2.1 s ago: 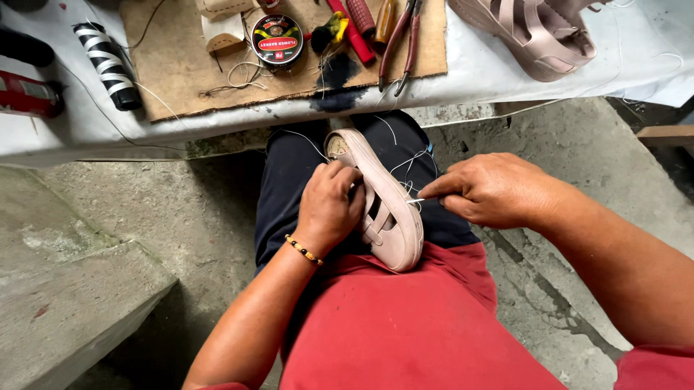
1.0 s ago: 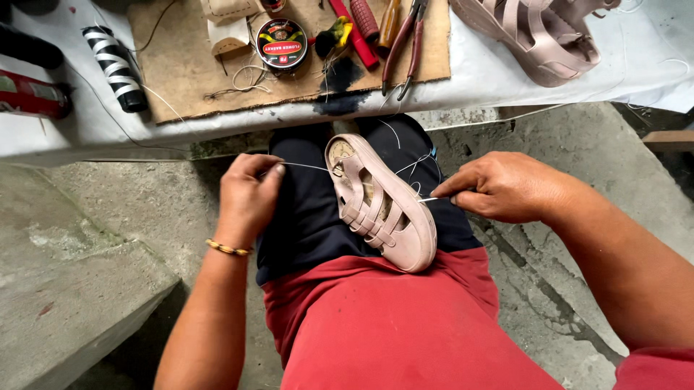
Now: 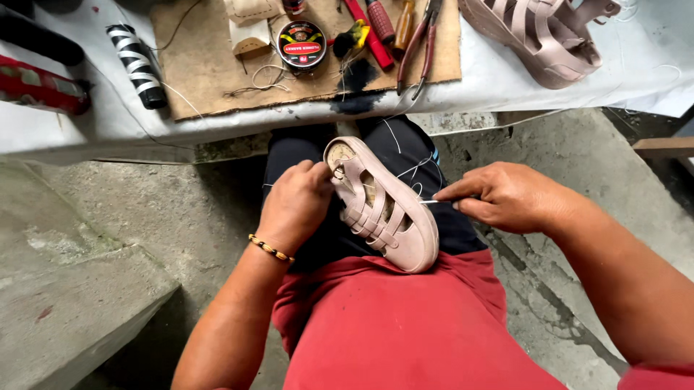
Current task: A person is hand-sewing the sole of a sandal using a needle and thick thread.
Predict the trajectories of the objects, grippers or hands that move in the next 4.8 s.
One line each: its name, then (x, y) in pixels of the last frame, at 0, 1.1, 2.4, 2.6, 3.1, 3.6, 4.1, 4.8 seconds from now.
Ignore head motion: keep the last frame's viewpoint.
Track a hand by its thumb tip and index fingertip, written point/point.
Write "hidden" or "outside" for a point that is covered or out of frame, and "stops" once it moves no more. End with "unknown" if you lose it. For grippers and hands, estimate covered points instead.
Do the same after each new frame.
sewing awl needle: (433, 202) (437, 201) (440, 200) (440, 200) (430, 207) (425, 212) (425, 209) (449, 204)
left hand: (331, 188)/(326, 182) (320, 199)/(321, 198) (352, 192)/(361, 199) (355, 188)/(363, 188) (355, 203)/(374, 201) (362, 215)/(383, 214) (368, 218)/(384, 214) (369, 208)/(378, 210)
right hand: (458, 206)/(438, 199) (466, 201)/(441, 200) (460, 205)/(440, 197) (461, 204)/(443, 198) (448, 212)/(455, 211) (442, 222)/(436, 217) (438, 217)/(441, 214) (433, 213)/(464, 209)

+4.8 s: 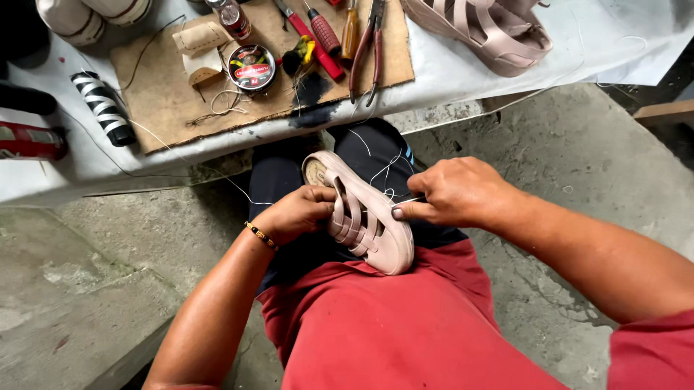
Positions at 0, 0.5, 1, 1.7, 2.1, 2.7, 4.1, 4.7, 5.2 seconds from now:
sewing awl needle: (411, 200) (414, 195) (408, 217) (414, 204) (436, 197) (406, 210) (407, 202) (457, 194) (405, 180)
thick white thread: (387, 175) (388, 178) (385, 184) (385, 180) (396, 191) (385, 180) (388, 183) (405, 184) (390, 182)
left hand: (340, 212)/(348, 213) (322, 206)/(326, 211) (339, 210)/(327, 210) (312, 215)/(317, 209) (343, 220)/(330, 225) (258, 177)/(245, 186) (322, 210)/(324, 198) (325, 212)/(326, 205) (323, 210)/(320, 205)
right hand: (394, 212)/(429, 203) (395, 217)/(436, 202) (408, 214)/(407, 228) (429, 210)/(419, 205) (420, 187)/(411, 191) (386, 235)/(400, 216) (419, 205)/(410, 202) (466, 171)/(442, 158) (411, 193)/(394, 173)

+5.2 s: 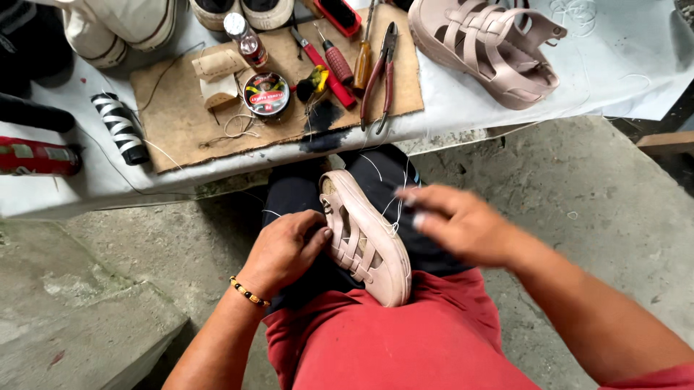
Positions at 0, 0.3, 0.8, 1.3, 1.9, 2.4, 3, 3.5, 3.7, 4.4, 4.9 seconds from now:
pink strappy sandal: (367, 238) (365, 238) (366, 237) (364, 236) (364, 236) (364, 236) (364, 236) (341, 236) (339, 241) (349, 236) (342, 238)
sewing awl needle: (412, 208) (410, 225) (456, 187) (409, 222) (416, 230) (417, 235) (408, 228) (379, 238) (386, 226) (385, 249) (376, 248)
thick white thread: (396, 208) (396, 231) (415, 209) (395, 226) (397, 234) (398, 238) (397, 230) (372, 224) (373, 227) (395, 218) (395, 218)
left hand: (329, 233)/(325, 228) (310, 222)/(299, 231) (329, 224)/(327, 214) (309, 225)/(295, 238) (323, 231)/(317, 225) (311, 223)/(293, 235) (336, 233)/(320, 226) (365, 287)/(342, 238) (364, 289)/(339, 242) (370, 278)/(345, 231) (368, 278)/(342, 234)
right hand: (418, 221)/(401, 200) (409, 239)/(388, 220) (447, 189)/(446, 181) (408, 233)/(386, 206) (403, 235)/(398, 233) (401, 235)/(406, 240) (399, 238)/(395, 238) (372, 248)/(366, 245) (383, 233)/(372, 216) (419, 260)/(388, 243) (414, 254)/(384, 244)

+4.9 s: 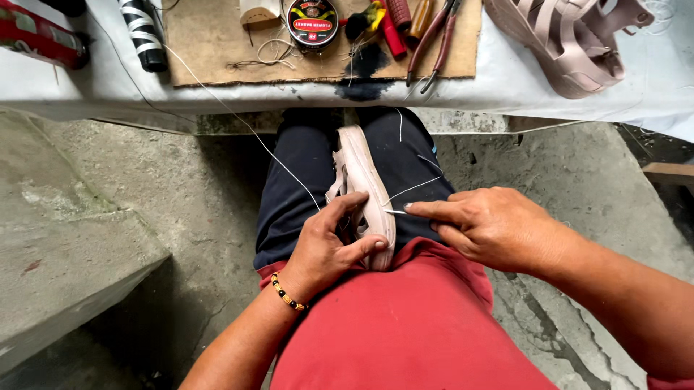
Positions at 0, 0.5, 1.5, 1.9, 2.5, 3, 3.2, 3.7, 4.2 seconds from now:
pink strappy sandal: (363, 196) (365, 198) (366, 195) (383, 205) (382, 204) (376, 204) (374, 200) (375, 211) (378, 208)
sewing awl needle: (400, 212) (402, 213) (395, 208) (428, 203) (429, 200) (431, 199) (429, 199) (422, 212) (424, 212)
left hand: (387, 240)/(367, 191) (388, 242)/(369, 193) (391, 239)/(372, 192) (374, 226)/(375, 204) (283, 191)/(286, 186) (346, 193)/(352, 189) (345, 185)/(352, 176) (361, 206)/(378, 200) (369, 204)/(382, 204)
right hand: (439, 225)/(408, 210) (441, 225)/(410, 214) (428, 218)/(408, 213) (449, 205)/(432, 201) (450, 202)/(433, 200) (451, 202)/(439, 198) (446, 203)/(441, 202) (442, 222)/(439, 218) (438, 222)/(437, 216)

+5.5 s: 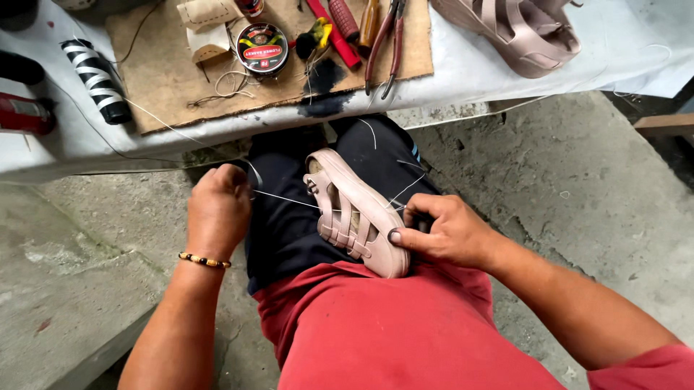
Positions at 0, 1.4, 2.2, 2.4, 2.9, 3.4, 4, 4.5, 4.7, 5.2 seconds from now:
sewing awl needle: (406, 208) (411, 210) (414, 216) (413, 211) (412, 213) (408, 225) (416, 213) (414, 207) (418, 209) (413, 214)
thick white thread: (403, 192) (409, 198) (412, 202) (410, 196) (411, 199) (410, 206) (410, 201) stops
left hand: (246, 189)/(242, 181) (319, 219)/(323, 206) (386, 236)/(376, 185) (336, 203)/(332, 181) (310, 180)/(316, 154) (322, 180)/(325, 152) (341, 191)/(342, 169) (351, 199)/(356, 180) (350, 199)/(355, 180) (364, 210)/(369, 187)
right hand: (394, 237)/(406, 228) (425, 212)/(415, 210) (423, 222)/(419, 217) (425, 215)/(418, 209) (425, 219)/(417, 212) (411, 231)/(401, 225) (430, 219)/(418, 211) (425, 215)/(412, 206) (432, 214)/(419, 207) (430, 216)/(419, 214)

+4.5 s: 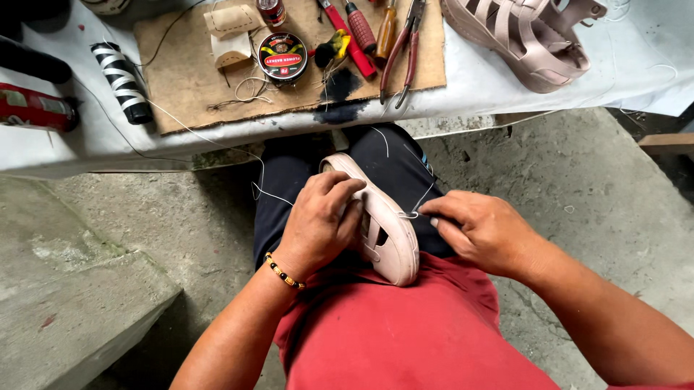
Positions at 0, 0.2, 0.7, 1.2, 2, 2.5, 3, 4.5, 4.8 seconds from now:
pink strappy sandal: (374, 219) (375, 219) (377, 219) (369, 220) (370, 220) (370, 219) (369, 218) (350, 176) (350, 176)
sewing awl needle: (422, 213) (426, 215) (422, 220) (522, 183) (464, 174) (423, 215) (419, 221) (380, 218) (380, 218)
thick white thread: (418, 205) (418, 204) (418, 206) (437, 186) (423, 196) (405, 199) (407, 199) (400, 191) (400, 191)
left hand: (360, 203)/(366, 185) (359, 203)/(365, 185) (373, 215)/(379, 192) (327, 212)/(328, 205) (334, 214)/(334, 201) (331, 218)/(331, 210) (306, 200)/(287, 205) (352, 185)/(332, 177) (354, 183)/(332, 175)
right hand: (433, 221)/(420, 212) (440, 221)/(427, 213) (438, 223)/(427, 220) (571, 137)/(590, 75) (461, 181)/(457, 170) (406, 229)/(407, 217) (400, 237)/(419, 233) (360, 239)/(385, 223) (361, 238)/(386, 223)

